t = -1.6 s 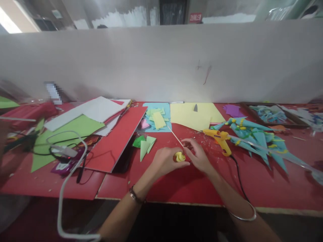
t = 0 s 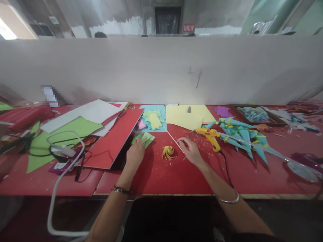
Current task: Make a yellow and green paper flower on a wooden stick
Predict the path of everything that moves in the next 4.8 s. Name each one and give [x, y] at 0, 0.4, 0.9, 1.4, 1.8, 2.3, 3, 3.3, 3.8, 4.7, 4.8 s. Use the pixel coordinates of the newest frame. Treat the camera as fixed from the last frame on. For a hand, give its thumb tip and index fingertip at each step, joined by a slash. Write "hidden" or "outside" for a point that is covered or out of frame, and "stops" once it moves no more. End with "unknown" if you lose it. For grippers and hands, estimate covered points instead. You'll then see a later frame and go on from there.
light green paper cone: [145, 138] [156, 143] [166, 151] [165, 168] [167, 175] [168, 156] [150, 145] [162, 137] [179, 126] [162, 134] [163, 135]
yellow hot glue gun: [210, 136] [210, 136] [210, 136] [210, 136] [210, 136] [210, 136] [214, 131] [220, 128] [223, 130] [186, 132] [186, 132]
left hand: [142, 145]/[141, 141] [159, 147]/[158, 146] [162, 152]/[163, 149] [169, 175]/[172, 177] [170, 188]/[175, 178] [169, 162]/[164, 166] [160, 152]/[159, 149] [168, 143]/[167, 144] [180, 131]/[176, 131] [158, 136]/[159, 131] [158, 136]/[159, 131]
right hand: [180, 141]/[177, 143] [166, 151]/[162, 142] [160, 162]/[156, 153] [168, 173]/[163, 176] [168, 179]/[169, 185] [194, 155]/[189, 159] [214, 136]/[213, 136] [219, 133]/[218, 135] [223, 136]/[220, 140] [180, 141]/[185, 138] [179, 141]/[185, 138]

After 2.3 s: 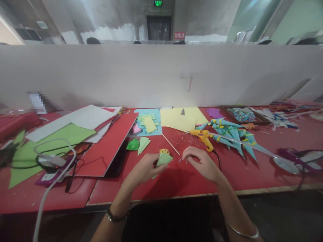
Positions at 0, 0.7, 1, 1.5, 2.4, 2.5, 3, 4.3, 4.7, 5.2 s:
light green paper cone: [164, 159] [145, 149] [157, 140] [174, 128] [158, 137] [158, 138] [159, 138] [157, 138] stops
yellow hot glue gun: [203, 136] [207, 132] [212, 129] [216, 132] [180, 134] [180, 134] stops
left hand: [165, 165]/[160, 170] [156, 156]/[155, 152] [163, 146]/[163, 148] [175, 134]/[172, 134] [153, 140]/[155, 135] [153, 140]/[155, 135] [155, 140]/[156, 136] [153, 140]/[155, 135] stops
right hand: [189, 157]/[184, 161] [208, 137]/[207, 138] [212, 134]/[211, 136] [216, 137]/[213, 141] [175, 144]/[180, 140] [175, 143]/[180, 141] [175, 144]/[179, 142] [179, 146]/[178, 144] [180, 146]/[180, 143] [182, 145]/[182, 143]

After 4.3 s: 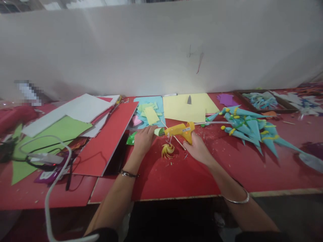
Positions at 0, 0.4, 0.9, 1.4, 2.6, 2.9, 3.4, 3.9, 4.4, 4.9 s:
left hand: [155, 133]/[156, 127] [155, 133]/[155, 127] [154, 133]/[154, 127] [152, 132]/[154, 129] [155, 135]/[155, 134] [156, 136]/[155, 136] [158, 139]/[157, 140] [160, 139]/[160, 140] [161, 138]/[159, 140] [158, 136]/[158, 134]
right hand: [185, 141]/[184, 138] [186, 140]/[186, 138] [189, 139]/[188, 138] [187, 138]/[189, 129] [191, 138]/[190, 128] [191, 137]/[191, 127] [191, 137]/[190, 127] [184, 138]/[189, 125] [187, 137]/[189, 126] [190, 136]/[190, 127]

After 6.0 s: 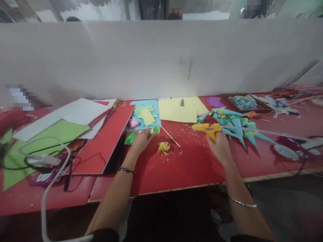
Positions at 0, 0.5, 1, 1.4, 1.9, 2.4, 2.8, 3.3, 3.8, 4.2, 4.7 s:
yellow fringed paper roll: [164, 148] [164, 148] [164, 148] [163, 149] [166, 145] [163, 143] [162, 145] [160, 142] [162, 139] stops
light green paper cone: [155, 130] [153, 133] [151, 135] [152, 136] [153, 139] [150, 141] stops
yellow hot glue gun: [208, 129] [205, 133] [206, 136] stops
left hand: [154, 134]/[152, 135] [153, 137]/[150, 138] [152, 139]/[147, 141] [153, 140]/[148, 140] [155, 141]/[153, 131] [167, 148]/[166, 134] [167, 148]/[166, 145] [165, 144]/[162, 141] [164, 143]/[165, 136] [163, 144]/[166, 137] [165, 144]/[166, 132]
right hand: [207, 136]/[209, 130] [207, 144]/[212, 138] [179, 146]/[177, 141] [163, 146]/[161, 146] [169, 142]/[167, 143] [166, 140]/[164, 141] [164, 143]/[163, 145] [160, 150]/[158, 135] [165, 143]/[159, 138] [163, 145]/[158, 136] [167, 143]/[157, 136]

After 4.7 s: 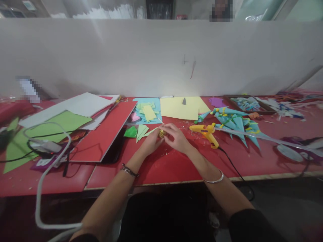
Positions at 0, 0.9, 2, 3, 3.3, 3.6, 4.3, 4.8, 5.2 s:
left hand: [164, 138]/[166, 127] [163, 138]/[165, 124] [164, 138]/[165, 137] [164, 139]/[162, 138] [163, 138]/[162, 136] [161, 139]/[161, 137] [163, 140]/[163, 134] [167, 141]/[162, 121] [168, 144]/[162, 121]
right hand: [166, 136]/[157, 128] [161, 139]/[158, 129] [162, 138]/[160, 136] [161, 140]/[158, 136] [161, 140]/[157, 135] [162, 140]/[157, 137] [160, 142]/[156, 137] [156, 143]/[154, 135] [158, 142]/[156, 137]

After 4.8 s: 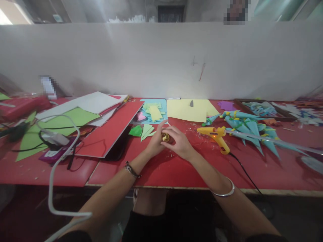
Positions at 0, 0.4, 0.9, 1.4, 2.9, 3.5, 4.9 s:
yellow fringed paper roll: [166, 137] [167, 137] [168, 137] [167, 136] [178, 127] [177, 127] [173, 131]
light green paper cone: [151, 134] [151, 134] [151, 134] [151, 134] [162, 132] [162, 129] [163, 132]
left hand: [173, 141]/[168, 120] [173, 145]/[169, 120] [166, 132]/[168, 120] [163, 127]/[170, 121] [162, 135]/[159, 132] [161, 133]/[162, 129] [164, 136]/[165, 132]
right hand: [161, 142]/[159, 134] [163, 141]/[162, 136] [165, 143]/[161, 135] [166, 140]/[161, 135] [173, 129]/[174, 125] [175, 128]/[176, 124] [171, 131]/[169, 130]

